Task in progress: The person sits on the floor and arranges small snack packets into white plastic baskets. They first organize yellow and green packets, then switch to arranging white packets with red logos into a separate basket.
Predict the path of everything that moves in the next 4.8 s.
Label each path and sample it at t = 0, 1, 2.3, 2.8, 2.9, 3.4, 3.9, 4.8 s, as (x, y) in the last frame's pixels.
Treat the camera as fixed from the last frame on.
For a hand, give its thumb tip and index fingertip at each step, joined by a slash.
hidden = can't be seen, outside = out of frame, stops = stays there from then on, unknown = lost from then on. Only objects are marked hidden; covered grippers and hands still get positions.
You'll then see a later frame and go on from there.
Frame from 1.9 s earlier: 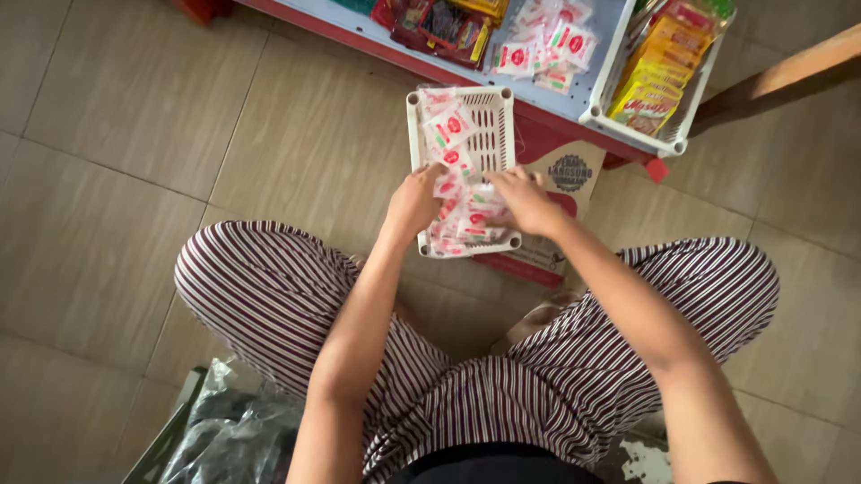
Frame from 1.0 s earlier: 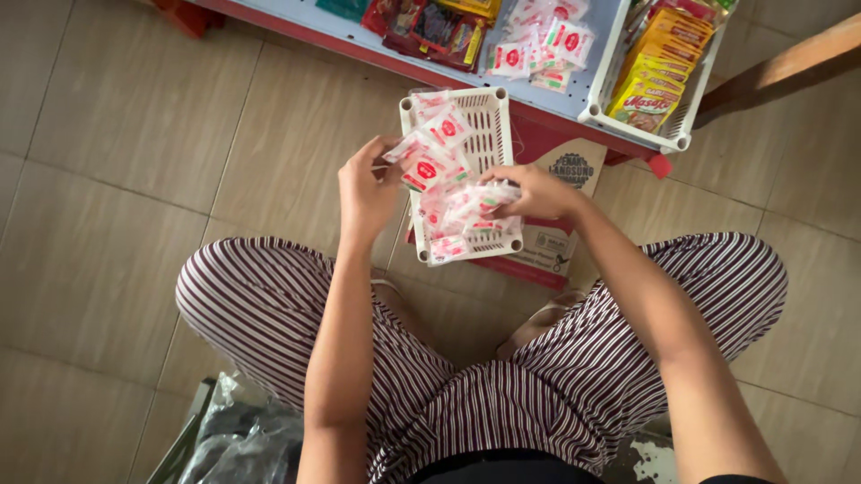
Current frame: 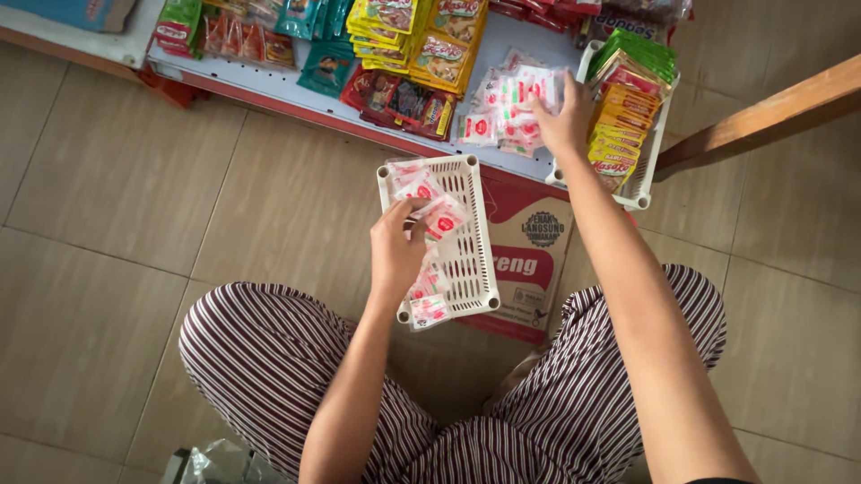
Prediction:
bunch of white packets with red logos: (525, 100) (516, 112) (506, 109) stops
white packet with red logo: (421, 190) (421, 190) (419, 195) (467, 250) (456, 271) (447, 279) stops
white packet with red logo: (444, 221) (459, 233) (469, 279) stops
white packet with red logo: hidden hidden (425, 235) (425, 235) (425, 235) (441, 230) (449, 252) (489, 204)
white packet with red logo: hidden hidden hidden hidden hidden hidden (446, 230) (411, 200)
left hand: (425, 220)/(425, 201) (438, 224)/(432, 204) (397, 221)/(398, 205) (388, 232)/(390, 218) (388, 232)/(390, 218) (395, 236)/(395, 225) (441, 243)/(434, 227) (405, 216)/(403, 206)
right hand: (531, 98)/(568, 69) (504, 142)/(505, 123) (433, 192)/(445, 179) (483, 233)/(480, 227) (472, 241)/(468, 231) (448, 224)/(455, 201) (465, 215)/(463, 207) (495, 210)/(493, 177)

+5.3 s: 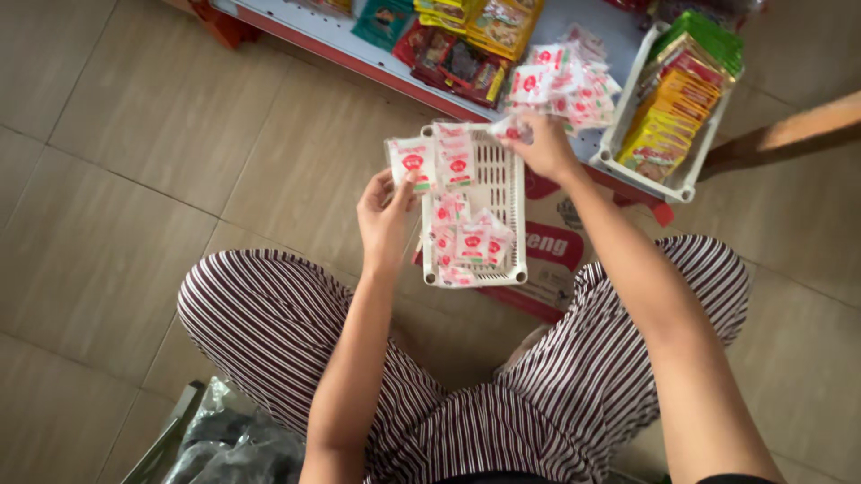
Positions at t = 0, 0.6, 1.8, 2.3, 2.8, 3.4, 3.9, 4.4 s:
white packet with red logo: (510, 130) (483, 136) hidden (495, 134) (495, 134) (495, 134) (495, 134) hidden
white packet with red logo: (412, 163) (416, 159) (398, 170) (375, 179) (464, 177) (513, 202) (512, 133) (495, 128)
left hand: (410, 176)/(407, 168) (417, 174)/(415, 168) (404, 184)/(398, 175) (385, 181)/(382, 177) (451, 187)/(444, 178) (497, 212)/(490, 195) (464, 191)/(443, 165) (464, 188)/(454, 171)
right hand: (504, 142)/(512, 130) (493, 150)/(490, 140) (444, 144)/(443, 136) (404, 161)/(405, 172) (501, 168)/(492, 168) (521, 199)/(516, 182) (520, 133)/(519, 125) (500, 131)/(506, 126)

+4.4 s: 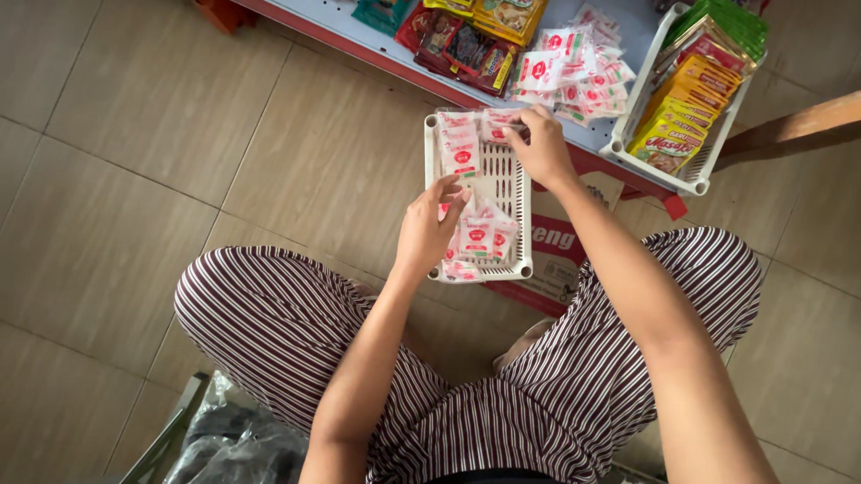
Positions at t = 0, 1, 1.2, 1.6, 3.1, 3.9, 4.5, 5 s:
left hand: (466, 195)/(456, 176) (430, 194)/(432, 157) (440, 197)/(435, 151) (457, 194)/(438, 151) (453, 181)/(429, 138) (456, 180)/(430, 136) (462, 182)/(433, 136) (451, 179)/(429, 134)
right hand: (506, 130)/(512, 124) (466, 181)/(484, 153) (459, 185)/(480, 154) (465, 182)/(483, 154) (459, 172)/(451, 104) (462, 166)/(475, 106) (465, 183)/(480, 144) (470, 179)/(485, 148)

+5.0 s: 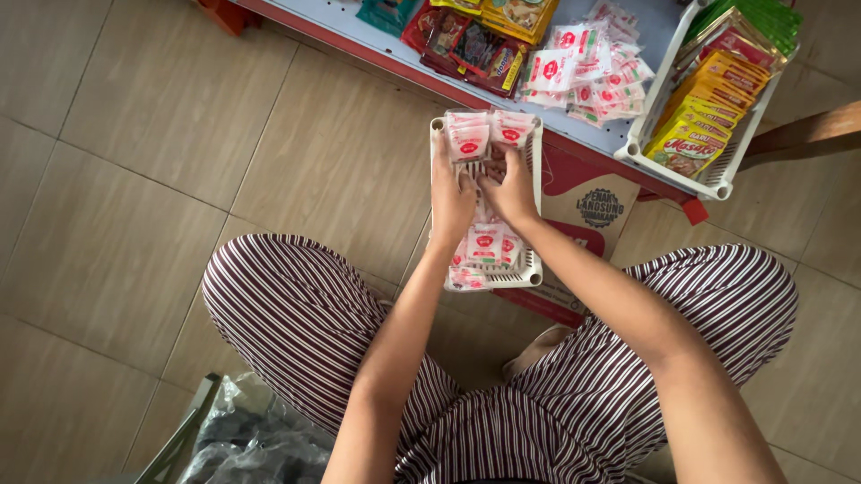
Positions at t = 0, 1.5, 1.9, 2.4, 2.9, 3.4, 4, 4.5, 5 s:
white packet with red logo: (484, 243) (497, 240) (523, 218) (548, 176) (515, 137) (512, 139) (510, 137) (517, 136) (509, 138)
left hand: (460, 176)/(436, 131) (440, 211)/(445, 191) (498, 231)/(490, 206) (487, 214)/(485, 199) (466, 201)/(472, 192) (469, 203)/(473, 193) (471, 206)/(475, 197) (472, 192)/(474, 175) (471, 181)/(453, 149)
right hand: (479, 175)/(494, 143) (503, 233)/(506, 219) (546, 215)/(546, 206) (570, 163)/(565, 158) (524, 134)/(526, 129) (512, 149)/(527, 112) (512, 150)/(521, 120) (517, 148)/(536, 91) (522, 149)/(529, 95)

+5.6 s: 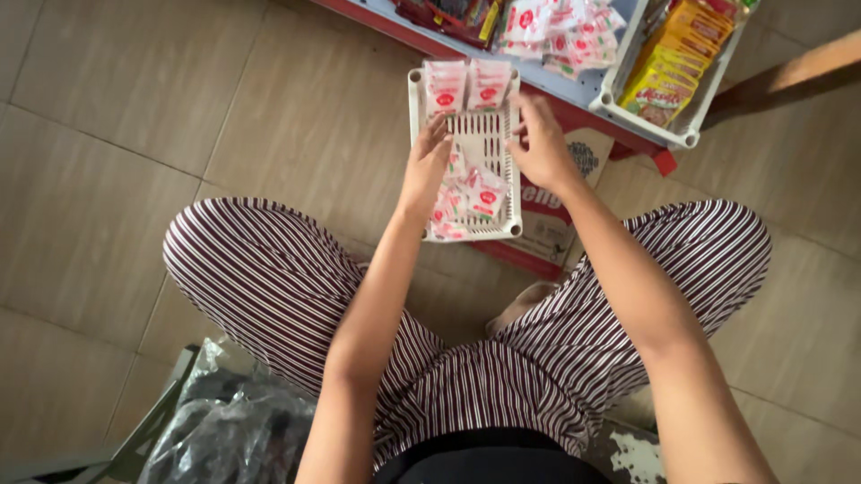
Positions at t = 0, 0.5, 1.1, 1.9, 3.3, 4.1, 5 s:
white packet with red logo: (486, 198) (482, 186) (486, 149) (503, 113) (484, 99) (484, 99) hidden
white packet with red logo: hidden hidden (477, 183) (477, 183) (477, 183) (495, 142) (485, 104)
left hand: (449, 138)/(444, 112) (443, 156)/(448, 142) (479, 170)/(473, 163) (460, 148)/(459, 136) (437, 137)/(447, 132) (474, 162)/(476, 146) (441, 149)/(437, 132)
right hand: (506, 148)/(509, 103) (488, 186)/(492, 173) (512, 147)/(509, 137) (521, 117)/(521, 112) (479, 149)/(488, 130) (508, 144)/(505, 137) (488, 103)/(492, 103)

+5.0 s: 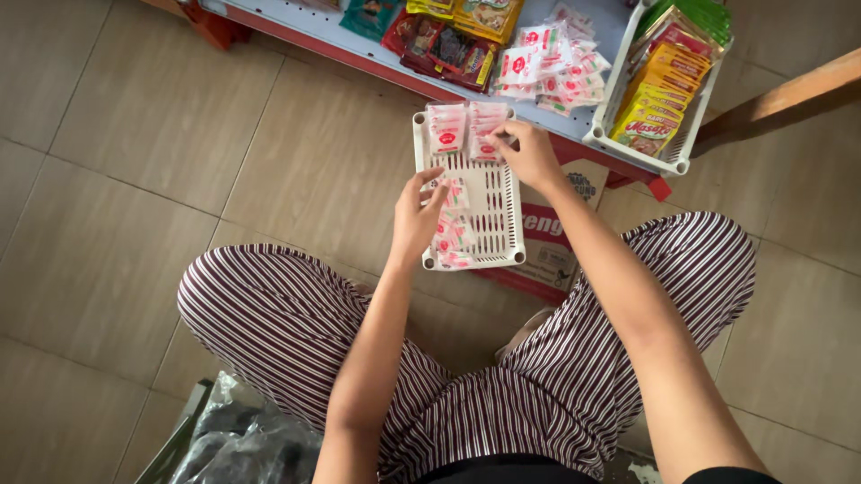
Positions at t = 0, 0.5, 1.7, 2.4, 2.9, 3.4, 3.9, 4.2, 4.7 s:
white packet with red logo: (453, 195) (453, 195) (482, 175) (468, 165) (450, 150) stops
white packet with red logo: hidden hidden hidden (448, 198) (448, 198) (448, 198) (446, 210) (474, 189) (495, 202)
left hand: (446, 186)/(441, 170) (451, 183)/(449, 172) (474, 198)/(467, 190) (429, 184)/(425, 173) (416, 177)/(423, 165) (417, 178)/(424, 167) (416, 182)/(423, 170) (446, 192)/(432, 172) (484, 213)/(476, 204)
right hand: (489, 140)/(493, 140) (492, 132)/(497, 125) (495, 187)/(481, 177) (483, 163)/(484, 154) (465, 149)/(464, 141) (470, 143)/(469, 133) (453, 218)/(445, 198) (488, 189)/(480, 175) (506, 179)/(504, 174)

